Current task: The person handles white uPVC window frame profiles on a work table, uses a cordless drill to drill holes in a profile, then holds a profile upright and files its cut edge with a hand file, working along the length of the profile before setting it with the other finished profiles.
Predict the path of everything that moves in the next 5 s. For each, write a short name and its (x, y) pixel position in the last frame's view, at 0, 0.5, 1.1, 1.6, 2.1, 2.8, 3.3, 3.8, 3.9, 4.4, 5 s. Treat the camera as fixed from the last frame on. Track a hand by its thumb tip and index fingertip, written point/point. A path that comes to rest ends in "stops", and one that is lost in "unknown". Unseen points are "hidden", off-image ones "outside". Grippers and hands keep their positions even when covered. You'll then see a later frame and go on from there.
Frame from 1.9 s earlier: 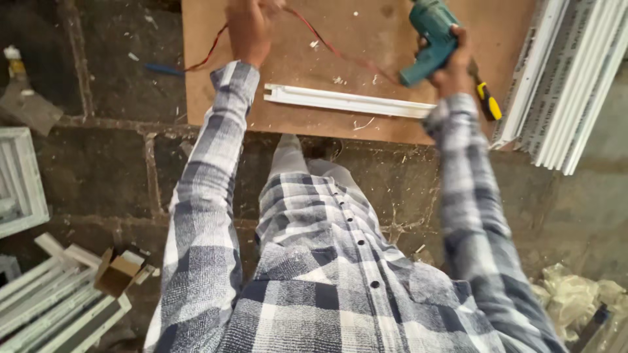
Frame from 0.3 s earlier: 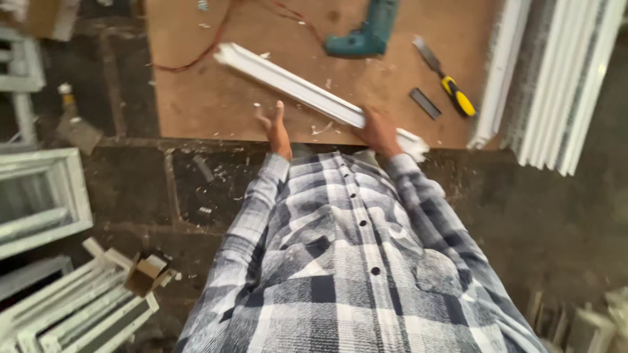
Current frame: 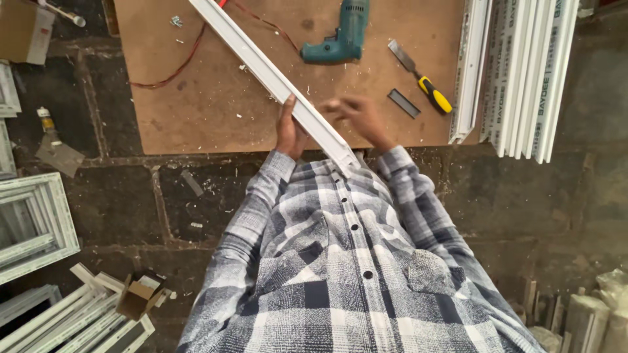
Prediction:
white slotted uPVC profile: (275, 83) (270, 60) (277, 57) (287, 54) (293, 44) (260, 12) (260, 30) (341, 69) (346, 73) (350, 48) (331, 55)
short grey metal insert: (403, 103) (386, 96) (361, 160) (358, 147) hidden hidden hidden hidden hidden hidden hidden
left hand: (287, 96)/(302, 98) (277, 80)/(310, 90) (300, 80)/(302, 74) (300, 66)/(301, 60) (309, 63)/(316, 60) (376, 103)/(330, 68) (307, 70)/(298, 47) (349, 90)/(350, 81) (357, 96)/(358, 86) (360, 108)/(345, 96) (388, 96)/(374, 59)
right hand: (334, 108)/(333, 103) (383, 100)/(382, 92) (356, 168)/(366, 153) (375, 177)/(376, 141) (357, 143)/(371, 121) (417, 139)/(418, 95) (461, 152)/(448, 112) (524, 140)/(498, 76) (477, 131)/(456, 67) (479, 65)/(469, 13) (465, 55)/(450, 3)

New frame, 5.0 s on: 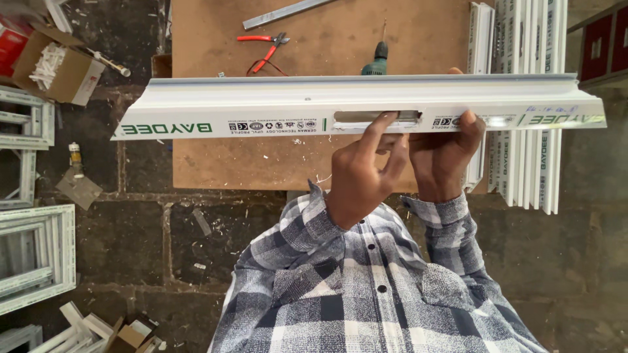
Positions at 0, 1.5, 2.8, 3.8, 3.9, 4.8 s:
white slotted uPVC profile: (358, 106) (336, 115) (353, 129) (360, 129) (360, 129) (366, 125)
left hand: (405, 142)/(394, 111) (418, 139)/(412, 120) (439, 167)/(436, 146) (454, 165)/(459, 135) (454, 166)/(458, 135) (390, 176)/(396, 160)
right hand: (470, 111)/(454, 72) (473, 124)/(453, 87) (513, 138)/(490, 95) (529, 134)/(502, 90) (529, 135)/(501, 91) (505, 143)/(491, 97)

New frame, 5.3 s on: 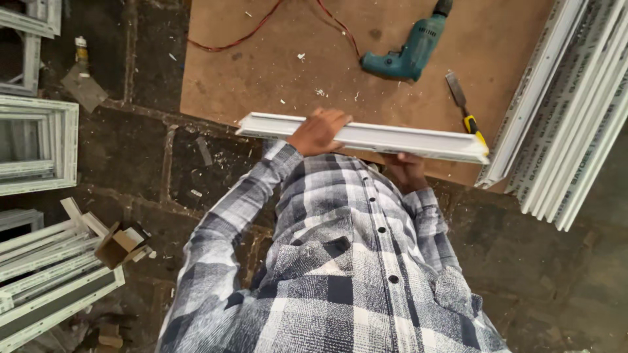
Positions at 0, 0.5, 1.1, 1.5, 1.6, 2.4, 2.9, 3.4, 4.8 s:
teal electric drill: (414, 53) (414, 53) (409, 33) (425, 41) (451, 60) (356, 231) (371, 247) (379, 243) (392, 176)
white slotted uPVC profile: (363, 137) (334, 119) (323, 117) stops
small screw: hidden hidden hidden hidden hidden (230, 25) (307, 171) (313, 170) (361, 135)
left hand: (341, 145)/(350, 116) (328, 118)/(338, 104) (245, 8)/outside outside outside (237, 16)/(234, 19) (306, 167)/(313, 169) (307, 166)/(313, 171) (360, 128)/(369, 125)
right hand: (400, 151)/(399, 126) (395, 124)/(386, 126) (421, 31)/(409, 15) (427, 54)/(415, 36) (436, 96)/(427, 73) (355, 260)/(364, 214) (367, 275)/(381, 236) (378, 270)/(389, 231) (390, 199)/(399, 166)

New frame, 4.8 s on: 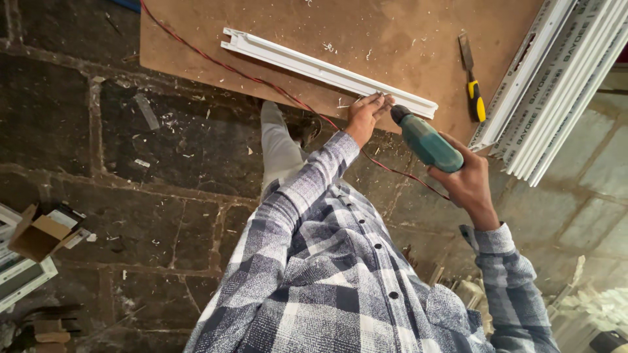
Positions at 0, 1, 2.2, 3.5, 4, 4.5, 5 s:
teal electric drill: (430, 144) (427, 89) (402, 83) (400, 90) (398, 92) (397, 95) (405, 87)
left hand: (385, 91)/(393, 87) (465, 57)/(458, 69) (438, 51)/(421, 81) (432, 58)/(417, 87) (428, 57)/(417, 85) (429, 62)/(425, 85) (363, 135)/(356, 137)
right hand: (431, 169)/(440, 135) (435, 110)/(444, 105) (419, 113)/(431, 91) (424, 113)/(438, 94) (429, 112)/(443, 100) (422, 119)/(441, 100) (427, 114)/(434, 81)

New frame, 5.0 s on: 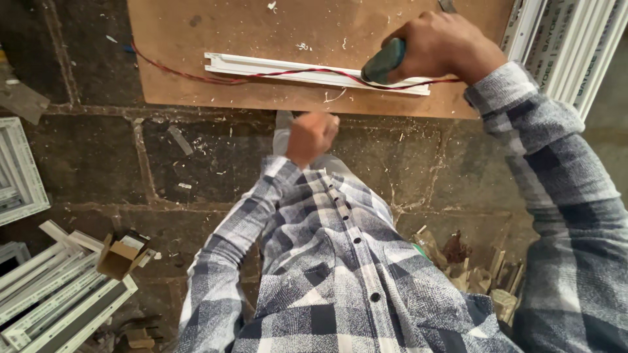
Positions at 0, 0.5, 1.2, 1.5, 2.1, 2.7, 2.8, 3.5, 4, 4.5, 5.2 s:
teal electric drill: (387, 61) (404, 62) (363, 1) (357, 2) (340, 12) stops
white slotted uPVC profile: (317, 76) (307, 71) (318, 67) (332, 70) (363, 84) (371, 101) (372, 105) (347, 129) (362, 147) (447, 155) (565, 43)
left hand: (337, 120)/(332, 123) (346, 102)/(348, 71) (349, 95)/(360, 65) (367, 83)/(369, 68) (386, 72)/(379, 76) (391, 93)/(385, 96) (391, 99)/(386, 102) (364, 147)/(354, 136) (389, 169)/(384, 165) (464, 180)/(449, 164) (563, 67)/(574, 33)
right hand: (385, 83)/(389, 46) (409, 79)/(401, 40) outside outside/(349, 6) (407, 92)/(405, 67) (413, 108)/(415, 94) (413, 113)/(416, 99) (372, 172)/(385, 158) (387, 204)/(401, 190) (438, 230)/(465, 214) (485, 150)/(524, 127)

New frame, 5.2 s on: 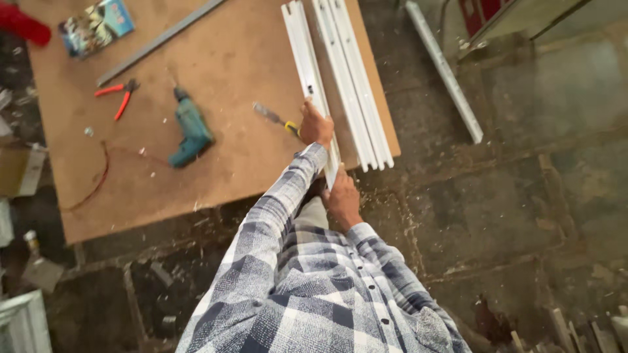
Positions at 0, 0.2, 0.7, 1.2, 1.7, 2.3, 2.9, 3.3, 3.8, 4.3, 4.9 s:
white slotted uPVC profile: (312, 96) (309, 69) (311, 59) (308, 63) (310, 58) (313, 58) (315, 57) (317, 71) (323, 66) (320, 76) (312, 74)
stack of white uPVC profiles: (353, 83) (353, 83) (353, 83) (353, 83) (353, 83) (353, 83) (353, 83) (353, 83) (348, 78) (339, 87) (328, 78)
left hand: (327, 110)/(307, 89) (325, 83)/(304, 59) (329, 76)/(302, 56) (327, 82)/(298, 64) (328, 79)/(299, 56) (329, 78)/(304, 55) (330, 75)/(304, 49) (329, 77)/(308, 66) (333, 86)/(325, 79) (325, 82)/(324, 87) (437, 132)/(432, 128)
right hand: (325, 190)/(343, 160) (320, 158)/(339, 127) (323, 143)/(338, 119) (320, 142)/(334, 118) (317, 136)/(334, 114) (324, 139)/(339, 120) (327, 147)/(344, 122) (358, 162)/(365, 158) (366, 115)/(369, 115) (366, 129)/(369, 122) (502, 144)/(501, 149)

